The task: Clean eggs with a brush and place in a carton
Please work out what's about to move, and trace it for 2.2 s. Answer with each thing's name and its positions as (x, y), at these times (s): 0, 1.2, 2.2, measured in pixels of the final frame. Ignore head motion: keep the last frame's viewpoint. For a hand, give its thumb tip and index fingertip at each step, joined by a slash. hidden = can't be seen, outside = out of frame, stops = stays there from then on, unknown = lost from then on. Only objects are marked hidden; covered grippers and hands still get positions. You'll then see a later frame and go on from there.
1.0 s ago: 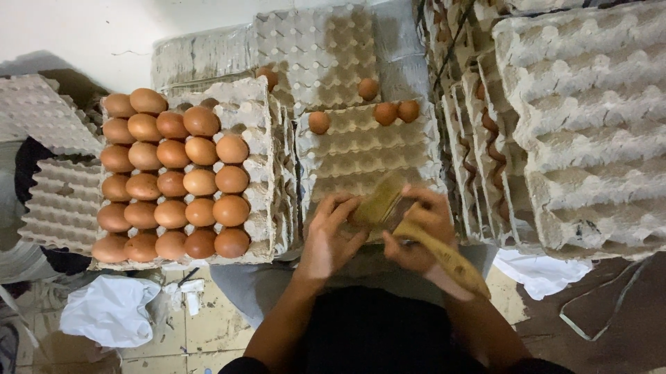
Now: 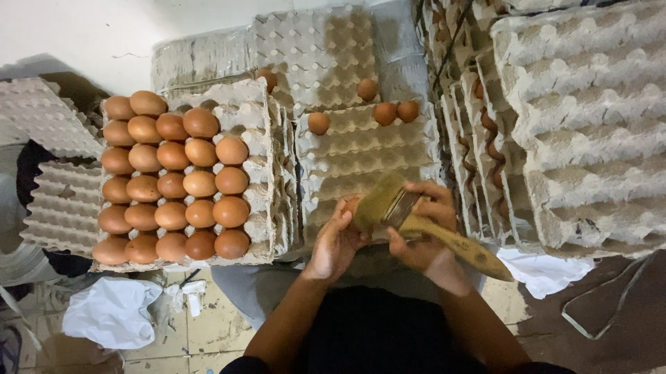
wooden-handled paintbrush: (421, 225) (414, 230) (445, 212)
left hand: (347, 212)/(363, 201) (347, 203)/(362, 188) (368, 228)/(361, 194)
right hand: (385, 228)/(417, 212) (380, 231)/(409, 225) (409, 212)/(441, 203)

